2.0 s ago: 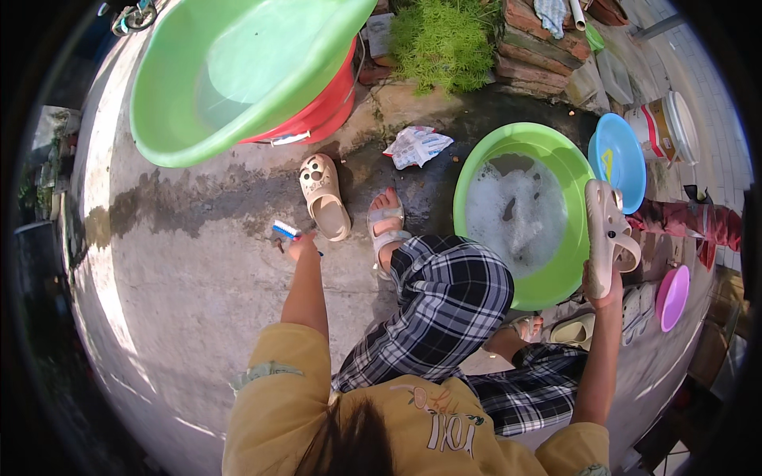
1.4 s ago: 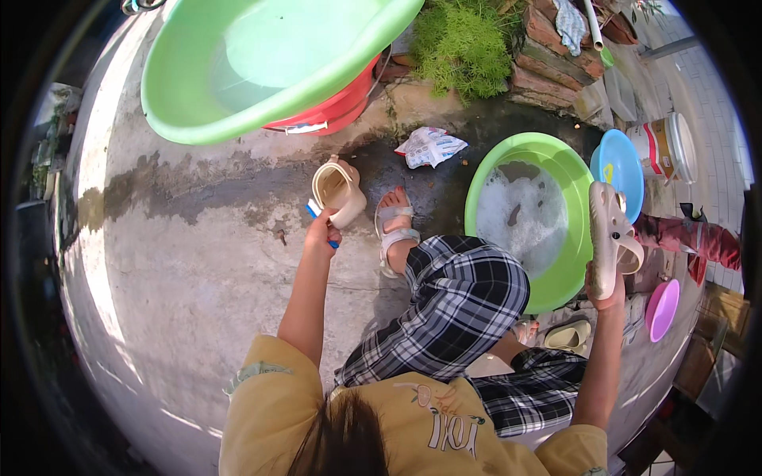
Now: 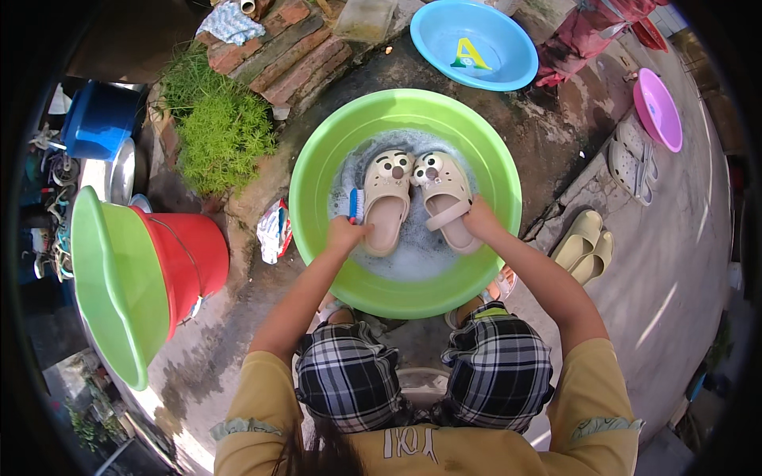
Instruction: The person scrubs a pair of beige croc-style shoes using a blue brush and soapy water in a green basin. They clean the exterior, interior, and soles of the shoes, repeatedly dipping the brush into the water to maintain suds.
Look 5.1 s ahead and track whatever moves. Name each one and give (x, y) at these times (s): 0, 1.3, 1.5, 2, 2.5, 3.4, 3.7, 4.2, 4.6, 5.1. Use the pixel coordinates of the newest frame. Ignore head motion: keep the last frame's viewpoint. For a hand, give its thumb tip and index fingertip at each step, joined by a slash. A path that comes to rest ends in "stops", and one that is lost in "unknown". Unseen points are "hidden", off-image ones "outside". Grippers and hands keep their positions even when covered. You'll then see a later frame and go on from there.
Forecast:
beige clog with cartoon face: (446, 199) (430, 179) (428, 192) (439, 197) (428, 207) (442, 193) (435, 195) (441, 197) (439, 194) (438, 185)
beige clog with cartoon face: (386, 200) (377, 185) (377, 190) (376, 205) stops
blue and red scrub brush: (355, 211) (355, 181) (354, 186) (386, 171) (421, 155) (381, 164) (430, 173) (424, 168) (389, 149) (431, 152)
left hand: (369, 222)/(354, 225) (379, 189)/(364, 193) (378, 196)/(365, 201) (364, 175)/(360, 173) (413, 172)/(407, 154) (379, 173)/(375, 167) (420, 183)/(423, 162) (422, 191)/(433, 168) (388, 161)/(384, 151) (423, 171)/(430, 154)
right hand: (466, 217)/(472, 203) (425, 167)/(436, 165) (423, 189)/(441, 179) (434, 196)/(444, 179) (429, 192)/(439, 186) (435, 177)/(458, 161) (422, 193)/(444, 167) (429, 200)/(445, 180) (431, 184)/(437, 176) (436, 176)/(451, 147)

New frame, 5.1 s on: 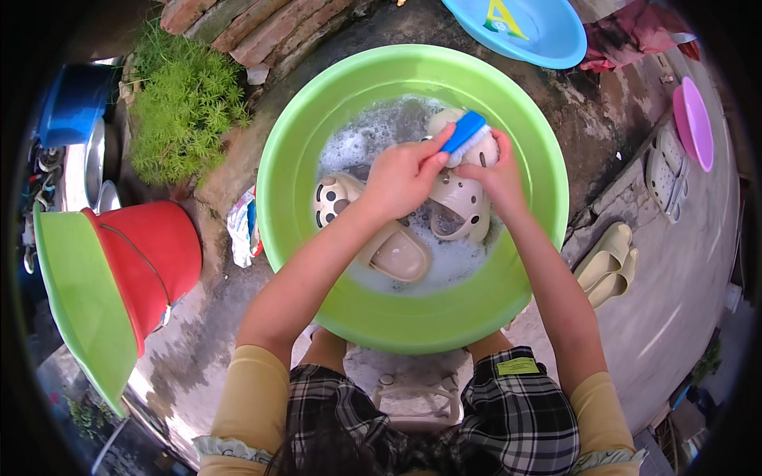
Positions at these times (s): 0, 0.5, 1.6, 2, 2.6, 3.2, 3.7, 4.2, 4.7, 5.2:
beige clog with cartoon face: (460, 181) (466, 158) (468, 147) (442, 138) (469, 148) (462, 141) (460, 128) (451, 125) (438, 147) (455, 153)
blue and red scrub brush: (457, 138) (364, 139) (430, 127) (478, 153) (410, 138) (458, 119) (439, 110) (428, 101) (372, 122) (423, 132)
left hand: (445, 165)/(455, 141) (377, 147)/(374, 131) (426, 148)/(417, 118) (456, 165)/(453, 129) (405, 158)/(404, 127) (456, 142)/(443, 103) (444, 129)/(426, 97) (436, 131)/(413, 93) (365, 142)/(355, 111) (423, 153)/(420, 121)
right hand: (458, 170)/(481, 131) (481, 178)/(507, 123) (497, 159)/(510, 139) (473, 155)/(495, 125) (482, 165)/(521, 123) (469, 170)/(481, 109) (447, 151)/(469, 101) (444, 152)/(458, 97) (447, 161)/(463, 104) (472, 172)/(496, 129)

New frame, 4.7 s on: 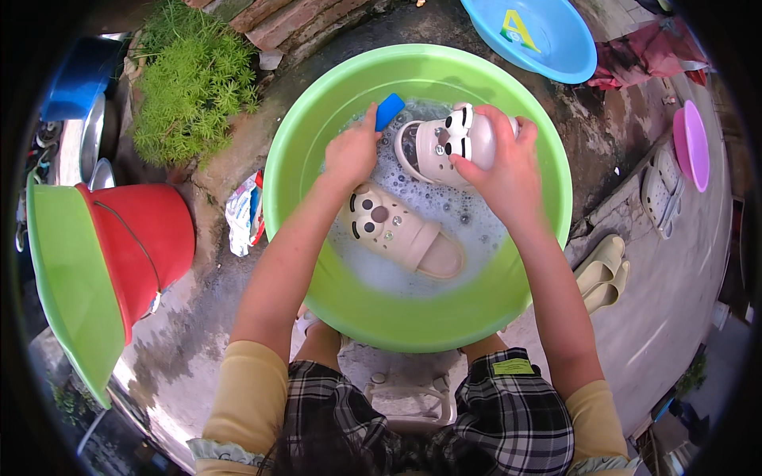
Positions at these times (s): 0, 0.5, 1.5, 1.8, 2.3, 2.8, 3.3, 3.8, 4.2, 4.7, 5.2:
beige clog with cartoon face: (452, 148) (467, 155) (455, 173) (454, 166) (468, 168) (468, 172) (477, 171) (461, 163) (466, 161) (468, 161) (460, 155)
blue and red scrub brush: (383, 118) (437, 132) (359, 142) (482, 188) (380, 126) (464, 145) (417, 137) (358, 150) (467, 174) (377, 127) (479, 194)
left hand: (375, 138)/(367, 106) (435, 153)/(434, 121) (365, 143)/(362, 130) (466, 199)/(466, 165) (381, 144)/(378, 119) (457, 163)/(468, 135) (415, 158)/(413, 135) (362, 161)/(356, 143) (443, 186)/(454, 154) (378, 147)/(372, 120) (458, 207)/(470, 172)
right hand: (459, 162)/(481, 109) (482, 175)/(509, 136) (494, 212)/(512, 172) (485, 216)/(512, 175) (485, 220)/(513, 177) (495, 199)/(511, 170) (511, 177)/(513, 176) (522, 170)/(499, 175) (522, 171)/(497, 178) (521, 179)/(500, 182) (499, 183)/(502, 180)

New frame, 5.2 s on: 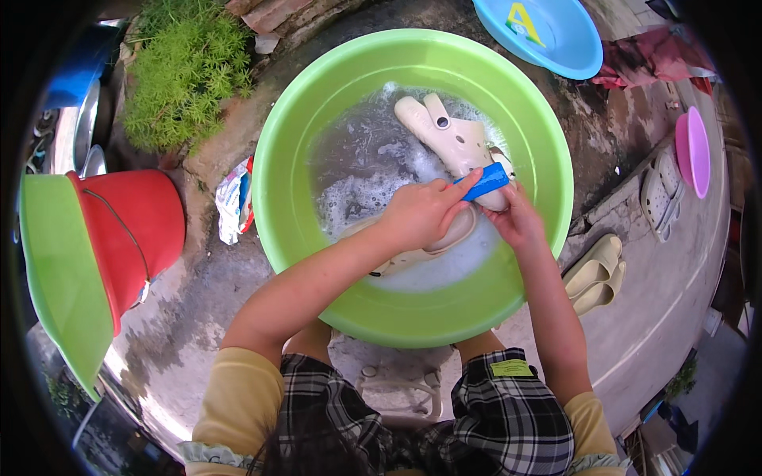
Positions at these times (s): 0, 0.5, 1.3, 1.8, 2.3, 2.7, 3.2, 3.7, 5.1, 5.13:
beige clog with cartoon face: (458, 145) (450, 163) (451, 166) (450, 172) (445, 174) (427, 169) (415, 186) (419, 189) (493, 126) (498, 123)
blue and red scrub brush: (477, 186) (378, 128) (398, 127) (412, 124) (401, 149) (404, 143) (404, 166) (401, 163) (361, 158) (362, 161)
left hand: (455, 199)/(469, 163) (386, 141)/(375, 117) (414, 149)/(408, 151) (406, 137)/(393, 134) (394, 153)/(399, 146) (405, 154)/(396, 143) (405, 168)/(402, 163) (388, 150)/(382, 147) (347, 162)/(339, 160) (345, 164)/(338, 162)
right hand: (499, 176)/(501, 172) (467, 202)/(504, 162) (464, 207)/(500, 159) (478, 178)/(499, 166) (462, 177)/(473, 165) (454, 177)/(466, 163) (447, 182)/(450, 171) (462, 181)/(461, 178) (517, 167)/(523, 133) (529, 165)/(536, 130)

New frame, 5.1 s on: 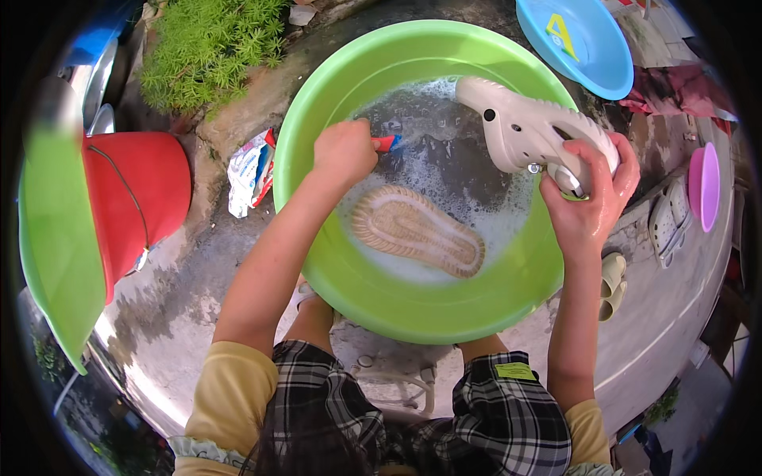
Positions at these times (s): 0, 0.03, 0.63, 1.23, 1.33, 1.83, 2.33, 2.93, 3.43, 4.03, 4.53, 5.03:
beige clog with cartoon face: (536, 133) (542, 131) (469, 171) (463, 146) (464, 144) (480, 129) (482, 119) (505, 117) (524, 100) (563, 124) (549, 124) (533, 139)
blue and red scrub brush: (388, 144) (388, 147) (399, 116) (484, 77) (482, 82) (467, 55) (449, 46) (400, 102) (448, 136) (438, 145) (454, 221) (444, 226)
left hand: (373, 146)/(364, 142) (371, 148)/(363, 144) (412, 145)/(389, 152) (486, 122)/(438, 96) (487, 126)/(443, 94) (485, 120)/(442, 76) (477, 113)/(436, 79) (426, 146)/(409, 146) (480, 156)/(451, 170) (433, 162)/(417, 157) (430, 230)/(432, 214) (432, 227)/(433, 218)
right hand: (552, 176)/(565, 145) (564, 177)/(580, 145) (495, 162)/(504, 154) (480, 133)/(451, 125) (486, 126)/(459, 117) (531, 112)/(494, 99) (546, 121)/(519, 105) (616, 113)/(603, 88) (554, 138)/(511, 112) (619, 139)/(527, 105) (597, 139)/(531, 103) (601, 138)/(496, 118)

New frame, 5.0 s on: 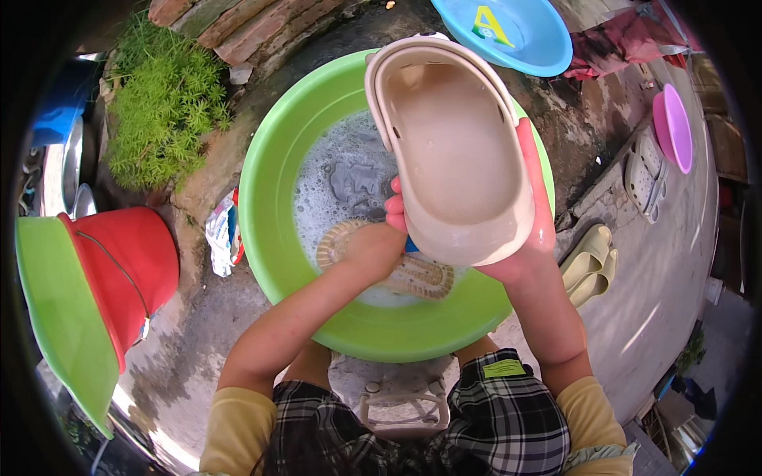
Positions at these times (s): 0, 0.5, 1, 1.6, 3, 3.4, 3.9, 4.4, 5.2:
beige clog with cartoon face: (452, 149) (462, 139) (460, 129) (425, 145) (414, 168) (401, 173) (407, 174) (415, 158) (400, 164)
blue and red scrub brush: (411, 245) (413, 243) (417, 241) (416, 241) (418, 195) (395, 191) (368, 187) (344, 184) hidden
left hand: (400, 249)/(399, 240) (395, 252)/(394, 241) (395, 254)/(396, 241) (397, 259)/(396, 239) (406, 209)/(405, 196) (412, 195)/(412, 170) (419, 180)/(417, 155) (319, 219)/(333, 188) (335, 202)/(333, 199)
right hand: (523, 124)/(413, 140) (536, 124)/(411, 140) (507, 132)/(424, 132) (485, 134)/(432, 144) (438, 163)/(412, 168) (430, 170)/(402, 174) (419, 177)/(412, 164) (423, 215)/(430, 162) (429, 218)/(418, 165)

